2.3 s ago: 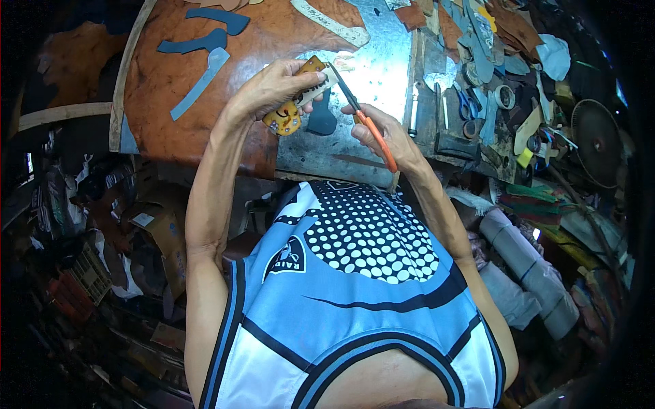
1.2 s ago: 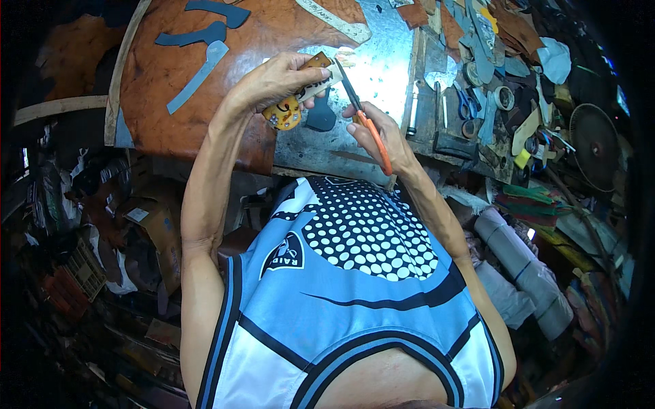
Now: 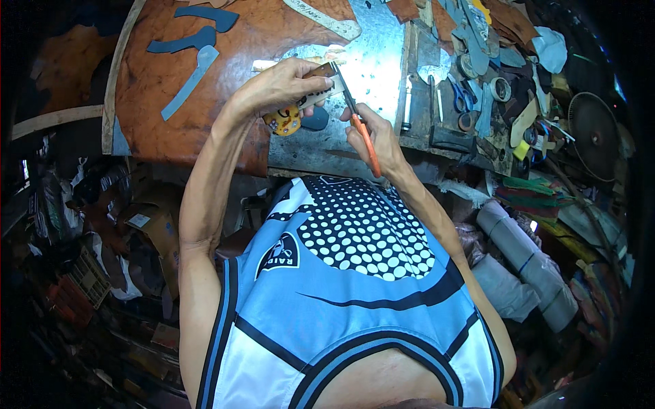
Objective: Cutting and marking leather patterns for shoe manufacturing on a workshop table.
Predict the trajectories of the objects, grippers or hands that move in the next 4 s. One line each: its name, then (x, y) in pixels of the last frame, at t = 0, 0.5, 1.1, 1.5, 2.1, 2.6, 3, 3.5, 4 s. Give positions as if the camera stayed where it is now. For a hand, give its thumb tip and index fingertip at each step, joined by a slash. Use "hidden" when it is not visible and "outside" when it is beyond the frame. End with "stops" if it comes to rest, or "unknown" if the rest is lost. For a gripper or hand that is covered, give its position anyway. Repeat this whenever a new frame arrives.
scissors with orange and yellow handles: (357, 121) (382, 102) (385, 70) stops
pale cardboard template with black writing: (321, 92) (316, 88) (311, 78) (322, 91) (469, 53) (375, 52) (335, 72) (336, 105) (329, 112)
yellow-brown pattern template: (290, 115) (290, 112) (306, 97) (323, 107) (458, 52) (444, 44) stops
dark boot-shaped leather piece: (316, 120) (316, 120) (316, 120) (316, 120) (316, 120) (316, 120) (316, 120) (323, 82) (313, 93)
light blue leather strip: (192, 83) (192, 83) (192, 83) (192, 83) (181, 92) (184, 89) (198, 79) stops
left hand: (336, 85)/(322, 94) (325, 79)/(319, 88) (298, 57)/(311, 63) (306, 73)/(319, 82) (217, 74)/(204, 66) (213, 60)/(197, 46) (281, 82)/(278, 70) (306, 111)/(300, 96) (314, 118)/(306, 90)
right hand: (346, 132)/(345, 119) (370, 102)/(378, 97) (330, 102)/(330, 100) (337, 117)/(333, 117) (469, 69)/(465, 73) (397, 59)/(393, 54) (357, 87)/(354, 82) (358, 116)/(355, 111) (351, 118)/(348, 115)

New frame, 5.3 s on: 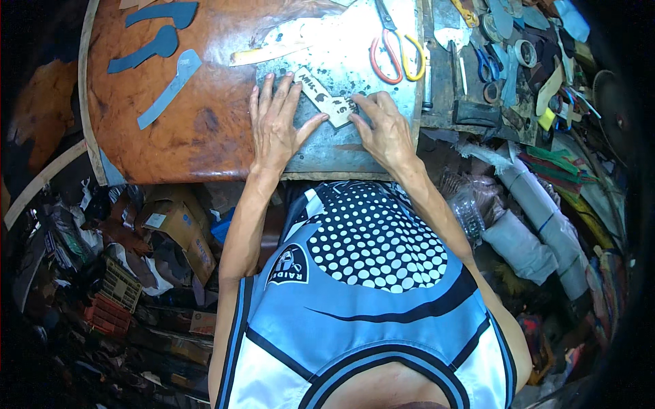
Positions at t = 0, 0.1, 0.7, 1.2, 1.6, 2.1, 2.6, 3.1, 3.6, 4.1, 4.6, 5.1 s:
dark-handled cutting knife: (427, 82) (427, 82) (427, 82) (427, 82) (427, 82) (427, 82) (427, 82) (448, 69) (304, 98) (298, 91) (298, 97) (305, 112)
left hand: (322, 118)/(299, 85) (320, 118)/(298, 87) (319, 122)/(297, 88) (319, 123)/(296, 90) (320, 124)/(298, 92) (319, 123)/(298, 92) (312, 120)/(300, 95) (315, 93)/(309, 88) (393, 68)/(348, 57) (373, 79)/(343, 61) (358, 83)/(338, 66) (340, 74)/(333, 65)
right hand: (356, 118)/(356, 98) (354, 120)/(355, 101) (352, 125)/(353, 104) (352, 127)/(352, 106) (353, 126)/(353, 106) (355, 126)/(354, 105) (420, 78)/(424, 65) (438, 78)/(446, 60) (321, 104)/(321, 89) (320, 90)/(317, 75) (318, 91)/(316, 76) (330, 104)/(328, 91)

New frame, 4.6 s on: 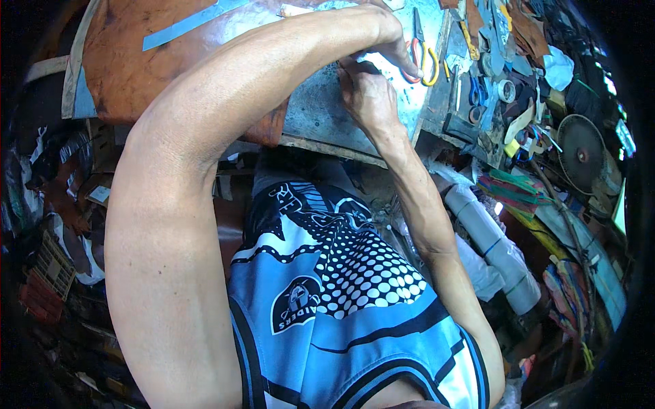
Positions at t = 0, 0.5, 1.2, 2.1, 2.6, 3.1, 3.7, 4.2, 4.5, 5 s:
dark-handled cutting knife: (343, 66) (348, 81) (355, 93) (366, 117) (368, 124) (372, 126) (427, 150) (428, 107) (420, 103) (417, 110)
left hand: (382, 78)/(362, 60) (363, 67)/(356, 58) (351, 55)/(357, 51) (345, 72)/(353, 57) (354, 73)/(354, 64) (343, 80)/(343, 65) (347, 94)/(347, 70) (337, 95)/(357, 89) stops
right hand: (342, 74)/(342, 61) (350, 90)/(350, 78) (355, 99)/(354, 86) (361, 114)/(359, 100) (362, 118)/(359, 104) (362, 123)/(361, 108) (393, 133)/(394, 117) (380, 112)/(380, 97) (375, 113)/(375, 98) (372, 121)/(374, 108)

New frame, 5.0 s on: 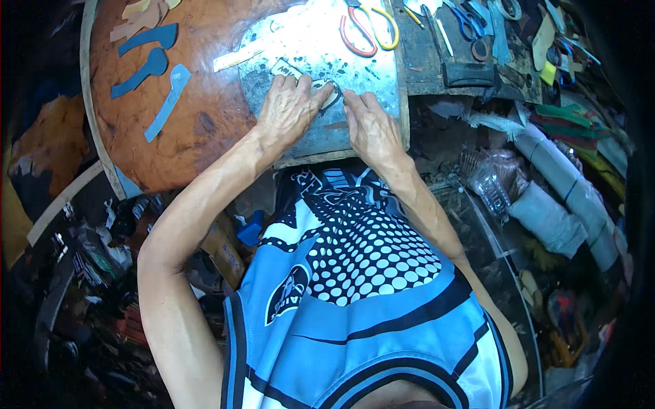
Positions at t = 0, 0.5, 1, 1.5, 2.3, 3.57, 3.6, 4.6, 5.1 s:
pale cardboard template with black writing: (301, 79) (301, 79) (301, 79) (301, 79) (309, 88) (178, 113) (189, 110) (293, 133) (395, 125)
dark boot-shaped leather piece: (333, 97) (333, 97) (333, 97) (333, 97) (312, 107) (125, 121) stops
dark round-ended leather piece: (147, 69) (147, 69) (147, 69) (147, 69) (147, 69) (147, 69) (147, 69) (161, 59) (325, 106)
dark-handled cutting knife: (345, 100) (342, 113) (337, 115) (325, 122) (346, 113) (246, 134) (257, 135) (369, 150) (424, 162)
left hand: (307, 98)/(329, 84) (320, 96)/(329, 85) (323, 96)/(324, 87) (329, 100)/(327, 89) (302, 123)/(312, 95) (125, 120)/(128, 110) (119, 121)/(120, 113) (150, 68)/(146, 54) (303, 92)/(317, 84)
right hand: (349, 110)/(347, 95) (342, 120)/(349, 109) (334, 120)/(345, 114) (320, 126)/(331, 123) (340, 108)/(359, 101) (227, 115)/(234, 114) (240, 115)/(247, 115) (342, 151)/(336, 139) (413, 146)/(418, 145)

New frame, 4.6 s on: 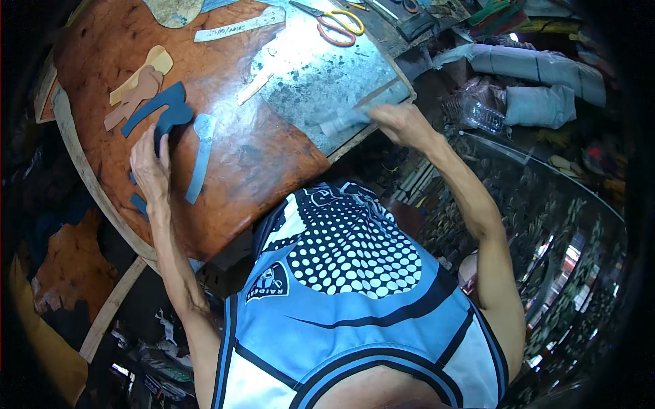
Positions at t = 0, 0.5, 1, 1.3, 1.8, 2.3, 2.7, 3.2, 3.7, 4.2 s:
pale cardboard template with black writing: (345, 121) (413, 74) (341, 94) (338, 94) (340, 93) (338, 92) (338, 93) (338, 93) (338, 94) hidden
dark round-ended leather piece: (170, 123) (346, 97) (312, 80) (342, 88) hidden hidden hidden hidden hidden hidden
dark-handled cutting knife: (405, 107) (444, 96) (405, 108) (381, 117) (373, 106) (373, 104) (374, 105) (373, 105) (375, 105) hidden
left hand: (160, 139)/(150, 125) (322, 95)/(330, 82) (317, 89)/(309, 85) (326, 101)/(308, 81) (348, 114)/(316, 79) (342, 110)/(309, 77) (343, 112)/(321, 91) stops
right hand: (380, 127)/(371, 118) (429, 89)/(432, 86) (367, 121)/(366, 115) (369, 121)/(364, 98) (365, 111)/(359, 91) stops

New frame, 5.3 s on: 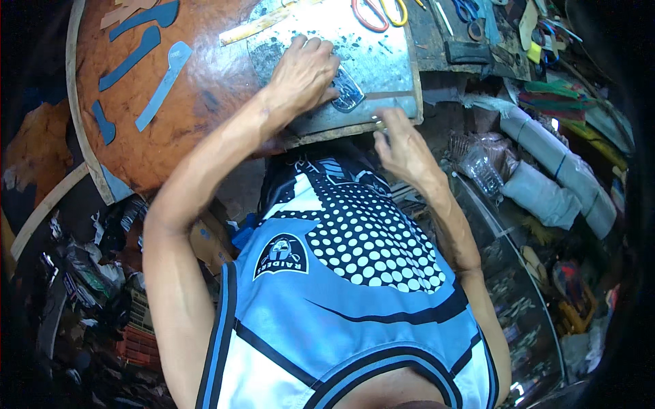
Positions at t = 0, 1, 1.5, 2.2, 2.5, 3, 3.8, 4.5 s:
dark-handled cutting knife: (380, 125) (332, 107) (332, 112) (324, 110) (320, 108) (318, 108) (312, 98) (312, 87)
left hand: (335, 90)/(328, 62) (326, 86)/(325, 54) (317, 84)/(319, 55) (307, 86)/(307, 61) (301, 92)/(300, 63) (295, 91)/(296, 65) (286, 94)/(284, 79) (289, 93)/(290, 78)
right hand: (376, 132)/(376, 111) (337, 117)/(337, 101) (337, 119)/(333, 103) (333, 113)/(323, 102) (330, 112)/(317, 101) (330, 112)/(313, 102) (330, 95)/(304, 93) (326, 82)/(312, 80)

